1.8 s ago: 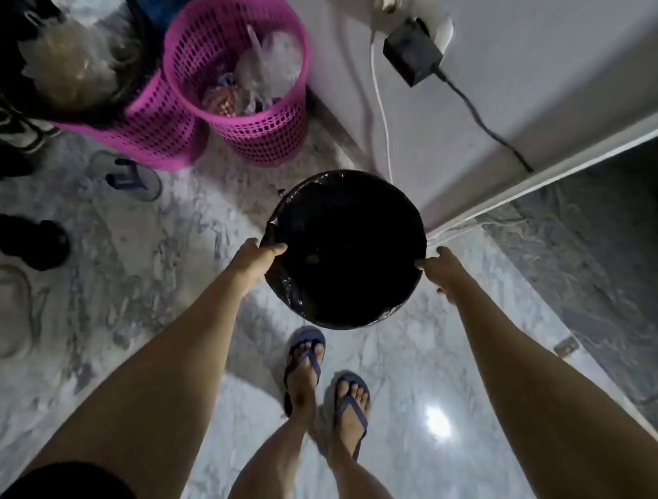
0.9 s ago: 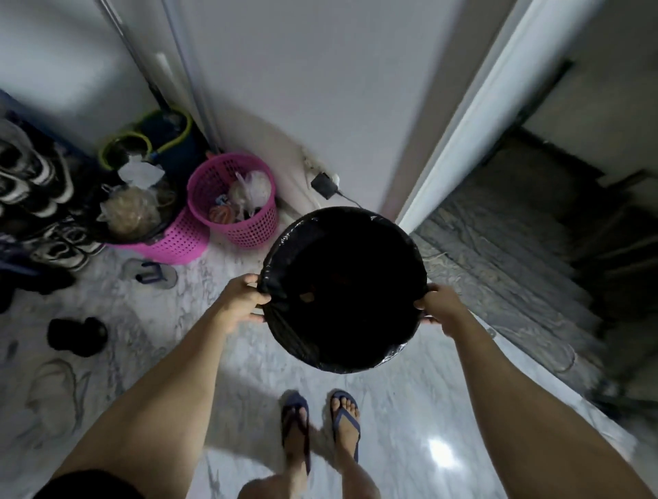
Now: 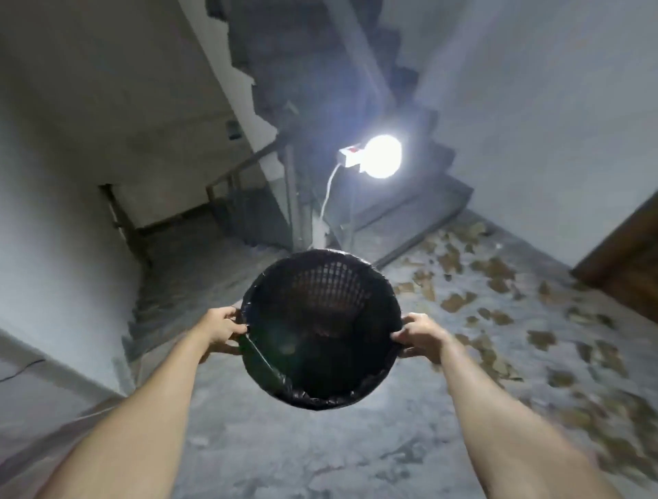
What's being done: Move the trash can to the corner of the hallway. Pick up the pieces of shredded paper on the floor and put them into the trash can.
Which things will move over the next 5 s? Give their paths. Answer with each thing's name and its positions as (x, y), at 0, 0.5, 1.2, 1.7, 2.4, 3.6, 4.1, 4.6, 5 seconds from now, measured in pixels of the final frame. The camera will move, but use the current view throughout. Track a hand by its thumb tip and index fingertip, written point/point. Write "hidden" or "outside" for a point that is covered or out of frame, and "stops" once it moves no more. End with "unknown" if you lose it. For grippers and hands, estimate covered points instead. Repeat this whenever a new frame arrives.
pink trash can with black liner: (321, 329) outside outside outside outside outside outside hidden hidden
bunch of torn brown cardboard pieces: hidden hidden hidden outside outside outside (634, 457) (617, 470) (602, 444)
bunch of torn brown cardboard pieces: hidden hidden outside outside outside outside (654, 498) (656, 489) (637, 473)
left hand: (245, 332)/(250, 320) outside outside outside outside outside (633, 471)/(637, 475) (622, 480)/(611, 461) (606, 452)/(599, 436)
right hand: (395, 342)/(393, 334) outside outside outside outside outside (652, 494)/(653, 496) (653, 481)/outside (632, 466)/outside

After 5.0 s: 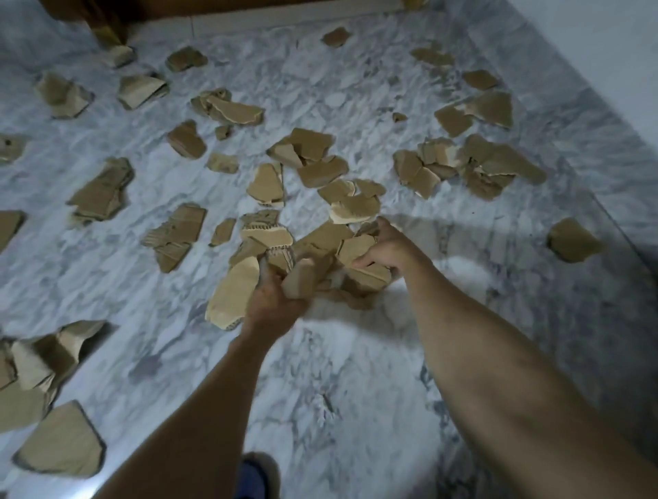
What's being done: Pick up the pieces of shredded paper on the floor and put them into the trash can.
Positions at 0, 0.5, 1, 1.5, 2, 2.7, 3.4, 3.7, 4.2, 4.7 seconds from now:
bunch of torn brown cardboard pieces: (296, 282) (251, 281) (277, 246) (277, 244) (300, 248) (297, 229) (323, 228) (428, 168) (513, 178) (511, 185)
bunch of torn brown cardboard pieces: (364, 263) (364, 260) (318, 257) (339, 252) (347, 228) (352, 204) (366, 210) (528, 161) (601, 214) (554, 242)
left hand: (307, 295)/(280, 276) (265, 296)/(236, 290) (274, 265)/(252, 237) (268, 259)/(262, 238) (307, 272)/(302, 243) (290, 245)/(279, 202) (315, 239)/(308, 218) (429, 190)/(419, 168) (516, 189)/(502, 185) (518, 190)/(524, 169)
right hand: (350, 263)/(375, 217) (352, 259)/(368, 230) (325, 284)/(321, 233) (341, 255)/(341, 224) (337, 234)/(368, 186) (350, 212)/(358, 163) (368, 212)/(374, 181) (526, 164)/(534, 145) (644, 187)/(642, 193) (559, 242)/(613, 231)

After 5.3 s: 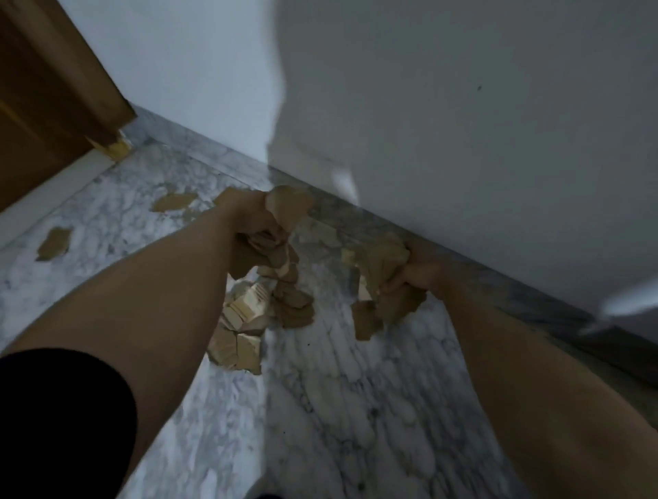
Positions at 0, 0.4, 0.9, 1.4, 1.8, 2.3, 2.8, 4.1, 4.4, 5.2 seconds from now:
bunch of torn brown cardboard pieces: (276, 226) (259, 314) (235, 336) (232, 365) (212, 355) (186, 323) (225, 276) (181, 218) (222, 199) (139, 264)
bunch of torn brown cardboard pieces: (382, 285) (352, 323) (321, 303) (300, 314) (305, 312) (249, 339) (280, 279) (249, 222) (256, 235) (185, 207)
left hand: (281, 238)/(279, 225) (267, 331)/(250, 294) (253, 339)/(233, 307) (246, 377)/(213, 331) (226, 362)/(212, 334) (201, 322)/(184, 300) (231, 283)/(220, 252) (199, 208)/(170, 198) (235, 195)/(215, 183) (156, 256)/(128, 248)
right hand: (378, 297)/(385, 260) (349, 331)/(366, 296) (313, 313)/(327, 273) (304, 332)/(307, 292) (316, 328)/(312, 299) (252, 331)/(243, 300) (274, 283)/(284, 256) (242, 212)/(265, 197) (253, 222)/(275, 200) (188, 211)/(189, 187)

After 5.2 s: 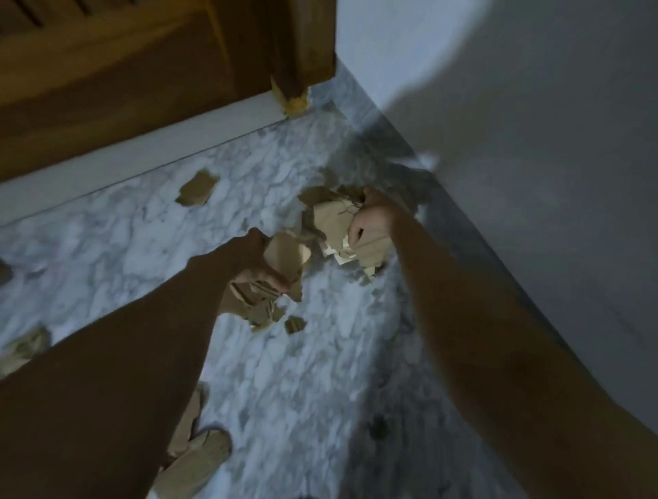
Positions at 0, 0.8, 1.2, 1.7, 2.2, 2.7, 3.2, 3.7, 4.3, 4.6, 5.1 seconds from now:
bunch of torn brown cardboard pieces: (270, 280) (282, 332) (176, 432) outside outside outside outside outside hidden hidden hidden
bunch of torn brown cardboard pieces: (344, 228) (320, 248) (256, 299) (171, 451) (140, 467) (150, 466) (150, 464) (110, 443) hidden hidden hidden
left hand: (295, 288)/(265, 246) (296, 326)/(259, 310) (201, 405)/(156, 401) outside/(110, 483) outside/(111, 488) outside outside outside/(72, 476) unknown
right hand: (348, 240)/(358, 202) (317, 269)/(331, 222) (247, 311)/(278, 268) (170, 468)/(172, 394) (125, 490)/(135, 450) (138, 498)/(121, 401) (143, 491)/(133, 419) (97, 465)/(98, 424) unknown

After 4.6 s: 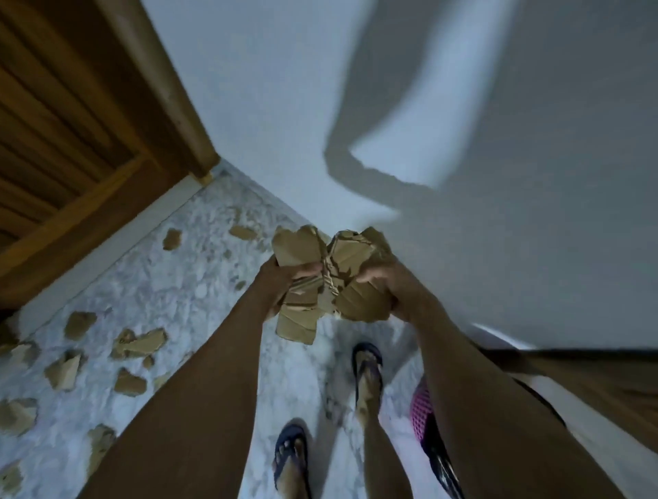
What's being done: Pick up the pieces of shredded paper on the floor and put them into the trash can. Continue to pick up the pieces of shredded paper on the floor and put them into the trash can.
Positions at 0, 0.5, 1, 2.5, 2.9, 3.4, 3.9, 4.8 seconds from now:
bunch of torn brown cardboard pieces: (300, 280) (535, 444) (521, 469) hidden hidden hidden hidden hidden
bunch of torn brown cardboard pieces: (360, 274) (610, 487) (566, 483) hidden hidden hidden hidden hidden
small bunch of torn brown cardboard pieces: (234, 346) (234, 346) (234, 346) (234, 346) (234, 346) (228, 350) (212, 337) (187, 367)
small bunch of torn brown cardboard pieces: (243, 233) (243, 233) (243, 233) (243, 233) (243, 233) (236, 238) (233, 283) (221, 318)
left hand: (325, 267)/(316, 257) (563, 456)/(542, 428) (558, 483)/(507, 422) (201, 298)/(189, 317) (226, 328)/(223, 356) (230, 337)/(228, 364) (221, 335)/(221, 337) (188, 369)/(191, 375)
right hand: (353, 280)/(351, 265) (612, 495)/(591, 465) (571, 489)/(576, 467) (226, 257)/(234, 249) (237, 254)/(243, 247) (239, 242)/(237, 240) (239, 283)/(234, 280) (215, 326)/(218, 318)

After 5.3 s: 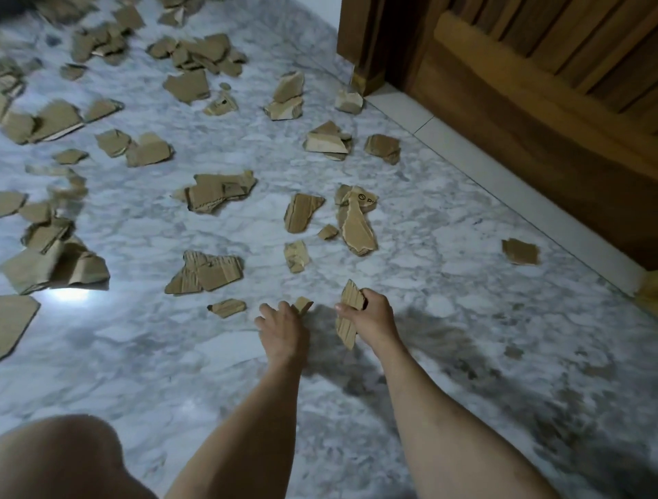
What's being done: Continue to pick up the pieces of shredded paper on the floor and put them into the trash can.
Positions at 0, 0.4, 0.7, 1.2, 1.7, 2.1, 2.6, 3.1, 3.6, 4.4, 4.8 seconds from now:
small bunch of torn brown cardboard pieces: (300, 308) (298, 240) (315, 229) (362, 208) (345, 184) (332, 197) (339, 211) (395, 213) (414, 220) (450, 204) (360, 105)
small bunch of torn brown cardboard pieces: (349, 314) (361, 257) (358, 229) (382, 234) (375, 236) (377, 226) (359, 200) (463, 187) (529, 241) (489, 206) (405, 119)
left hand: (286, 319)/(285, 313) (299, 261)/(283, 255) (311, 251)/(293, 252) (340, 229)/(335, 237) (327, 204)/(322, 212) (334, 210)/(306, 204) (339, 232)/(320, 198) (383, 228)/(367, 220) (385, 236)/(379, 243) (424, 223)/(422, 218) (355, 131)/(347, 127)
right hand: (335, 305)/(351, 310) (345, 251)/(366, 236) (350, 233)/(367, 213) (387, 241)/(385, 230) (380, 238)/(378, 233) (376, 240)/(371, 240) (363, 218)/(365, 193) (443, 195)/(456, 194) (505, 245)/(533, 247) (462, 220)/(479, 218) (392, 139)/(407, 124)

